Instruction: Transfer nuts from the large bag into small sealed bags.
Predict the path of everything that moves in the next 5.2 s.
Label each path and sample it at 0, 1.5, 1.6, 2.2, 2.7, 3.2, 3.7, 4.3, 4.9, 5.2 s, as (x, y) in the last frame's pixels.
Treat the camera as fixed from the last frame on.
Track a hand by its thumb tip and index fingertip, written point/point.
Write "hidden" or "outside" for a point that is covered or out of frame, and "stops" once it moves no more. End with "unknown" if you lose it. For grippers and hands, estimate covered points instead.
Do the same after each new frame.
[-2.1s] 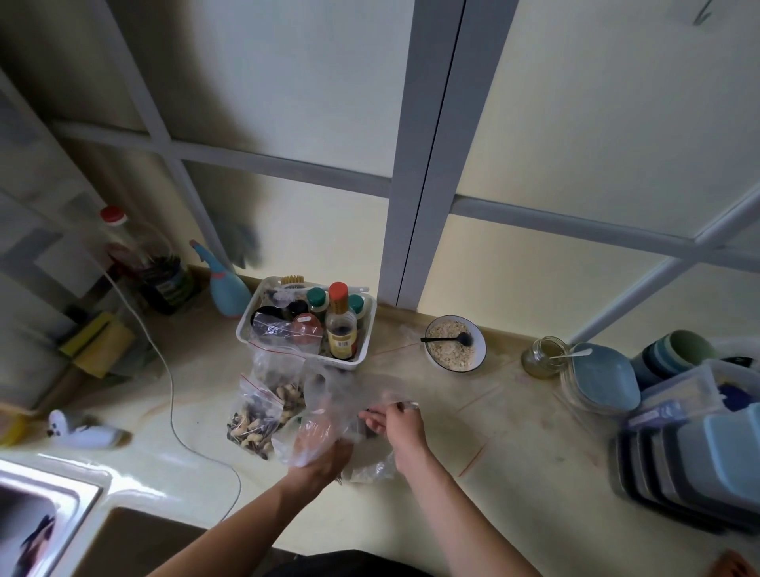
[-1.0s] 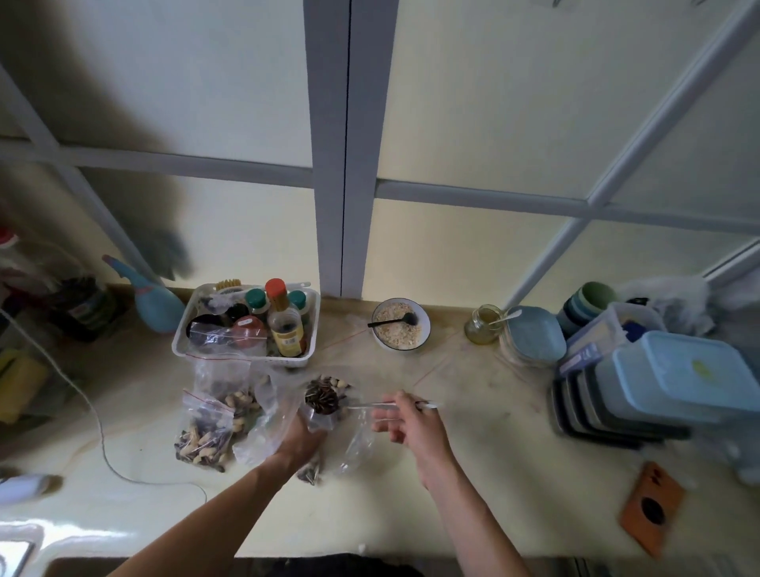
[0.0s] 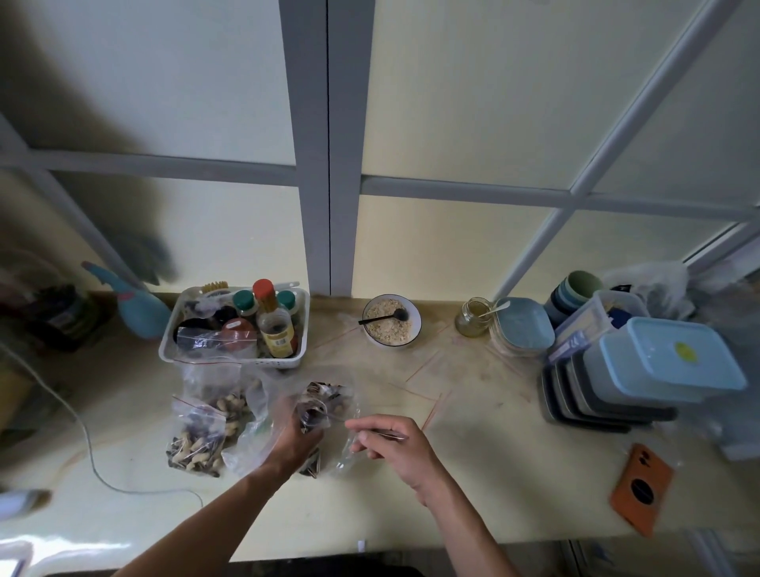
metal spoon: (350, 425) (351, 386) (350, 389) (360, 395) (366, 406) (371, 404) (358, 436) (392, 415) (377, 409) (341, 405)
large clear plastic bag of nuts: (305, 416) (303, 387) (313, 384) (322, 388) (318, 414) (322, 413) (317, 415) (325, 416) (320, 415) (316, 417)
small zip bag with red seal: (311, 438) (298, 411) (299, 414) (305, 430) (310, 441) (317, 437) (316, 437) (321, 439) (339, 451) (330, 473)
left hand: (322, 433)/(310, 401) (271, 360)/(268, 364) (310, 385)/(299, 369) (330, 389)/(304, 354) (326, 418)/(286, 405) (328, 430)/(309, 406) (325, 421)/(301, 417) (333, 427)/(306, 404) (346, 439)/(320, 416) (319, 440)/(321, 445)
right hand: (362, 435)/(347, 423) (357, 389)/(348, 384) (354, 391)/(347, 384) (360, 397)/(347, 403) (380, 403)/(367, 404) (395, 393)/(381, 401) (364, 444)/(347, 433) (414, 412)/(403, 409) (390, 411)/(381, 407) (336, 422)/(334, 420)

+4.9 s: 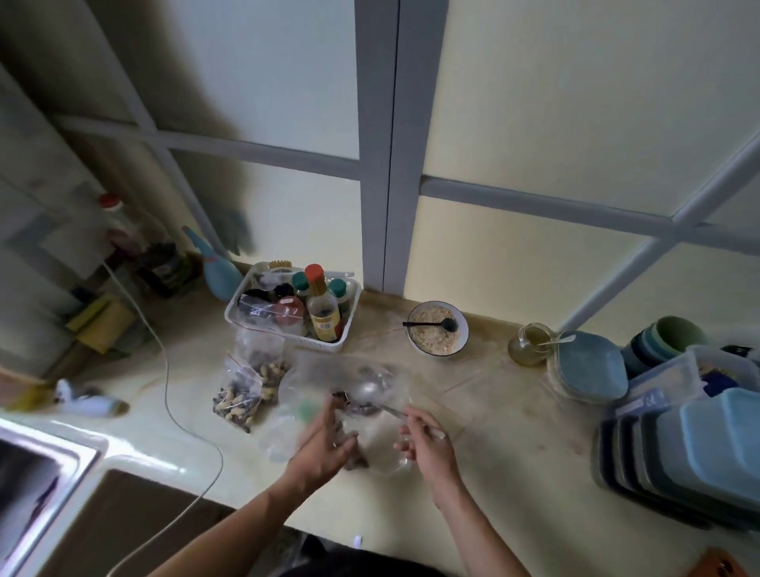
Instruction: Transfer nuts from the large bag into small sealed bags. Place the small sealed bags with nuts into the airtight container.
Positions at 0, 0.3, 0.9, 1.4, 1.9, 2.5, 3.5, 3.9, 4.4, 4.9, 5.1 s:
metal spoon: (397, 413) (361, 399) (339, 401) (326, 394) (326, 396) (329, 396) (382, 425) (389, 431) (383, 425) stops
small zip bag with red seal: (349, 443) (332, 459) (225, 412) (218, 381) (238, 349) (226, 354) (218, 351) stops
small zip bag with red seal: (473, 453) (473, 453) (473, 453) (473, 453) (473, 453) (473, 453) (473, 453) (473, 453) (483, 452) (484, 431) (488, 454)
left hand: (358, 433)/(340, 403) (329, 425)/(331, 431) (221, 416)/(206, 417) (198, 365)/(188, 360) (229, 341)/(219, 321) (217, 353)/(207, 337) (391, 448)/(410, 451) (398, 460)/(414, 470) (419, 460)/(437, 462) (452, 437)/(446, 422) (448, 442)/(451, 427)
right hand: (409, 418)/(401, 412) (352, 414)/(351, 411) (329, 413)/(328, 418) (322, 404)/(316, 412) (315, 414)/(310, 404) (323, 408)/(319, 399) (480, 463)/(477, 458) (464, 472)/(472, 451) (503, 440)/(501, 436) (520, 436)/(521, 445) (516, 445)/(513, 449)

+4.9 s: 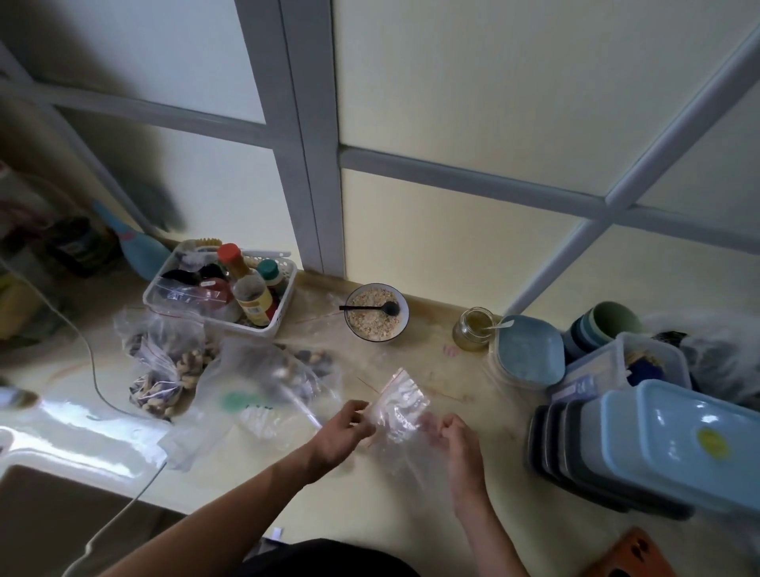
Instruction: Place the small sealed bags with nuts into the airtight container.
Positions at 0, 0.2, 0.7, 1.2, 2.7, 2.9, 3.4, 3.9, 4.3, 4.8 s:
small zip bag with red seal: (406, 422) (409, 446) (356, 465) (308, 457) (279, 463) (282, 459) (279, 467) (304, 472) (273, 451) (283, 465)
left hand: (373, 429)/(373, 412) (366, 434)/(376, 418) (337, 453)/(346, 452) (295, 443)/(291, 445) (272, 455)/(270, 470) (275, 458)/(271, 469) (268, 458)/(265, 477) (261, 477)/(251, 487) (266, 457)/(248, 471) (267, 484)/(276, 454)
right hand: (442, 427)/(440, 438) (438, 437)/(433, 441) (397, 437)/(388, 445) (298, 455)/(296, 451) (269, 465)/(269, 469) (284, 462)/(276, 472) (283, 468)/(281, 476) (331, 465)/(327, 471) (264, 467)/(254, 459) (276, 482)/(291, 441)

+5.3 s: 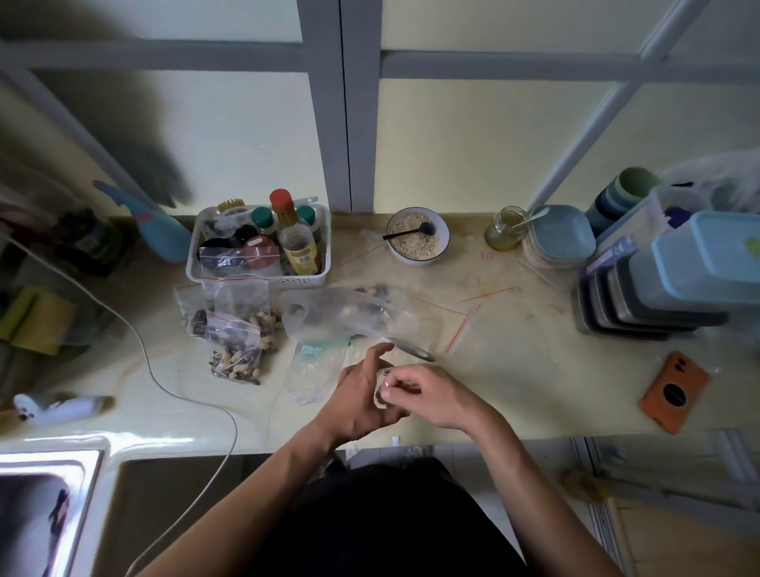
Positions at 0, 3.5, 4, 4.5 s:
metal spoon: (392, 340) (391, 299) (399, 302) (406, 304)
large clear plastic bag of nuts: (342, 330) hidden hidden (358, 303)
right hand: (384, 391)/(385, 400) (396, 303)/(397, 297) unknown

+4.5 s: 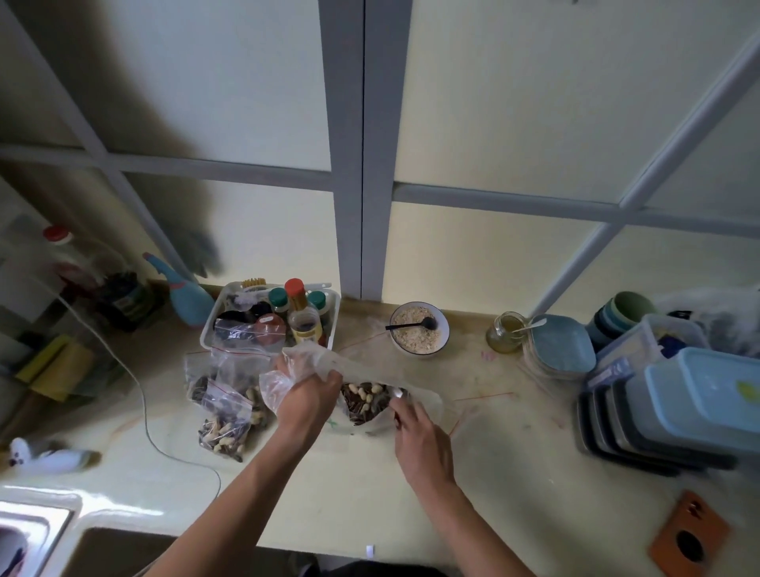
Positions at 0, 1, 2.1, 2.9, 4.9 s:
metal spoon: (397, 399) hidden (395, 407) (391, 414) (399, 397)
large clear plastic bag of nuts: (348, 393) (359, 381) (340, 419) (338, 433) (330, 437)
left hand: (335, 368)/(319, 367) (390, 407)/(385, 371) (324, 462)/(312, 437) (339, 460)/(339, 454) (349, 444)/(350, 407)
right hand: (394, 440)/(389, 409) (368, 440)/(369, 426) (399, 400)/(396, 414) (410, 405)/(397, 415) (421, 390)/(405, 393)

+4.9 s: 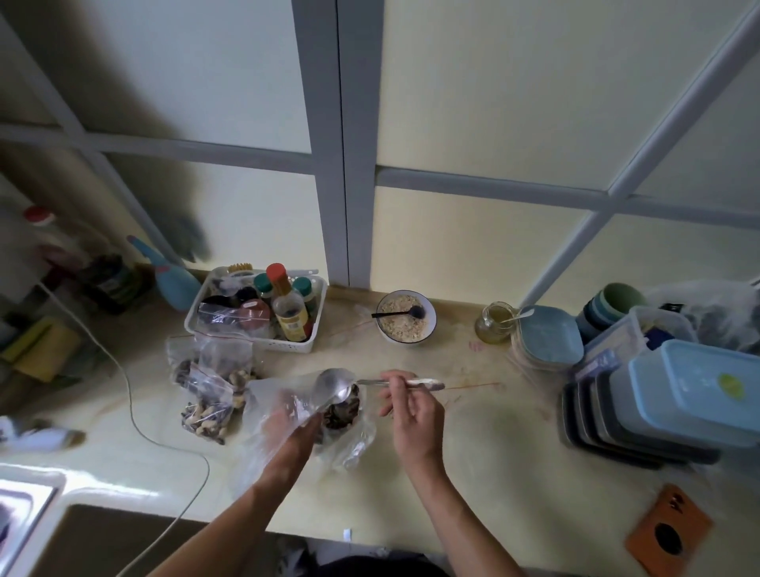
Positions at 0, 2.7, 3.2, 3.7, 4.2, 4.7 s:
metal spoon: (374, 383) (367, 398) (367, 399) (380, 396) (395, 414) (374, 412)
small zip bag with red seal: (311, 422) hidden hidden hidden (324, 426) (330, 424)
right hand: (396, 377)/(381, 379) (376, 384)/(369, 401) (378, 389)/(364, 399) (402, 381)/(385, 392) (421, 399)/(401, 412) (396, 397)/(377, 408)

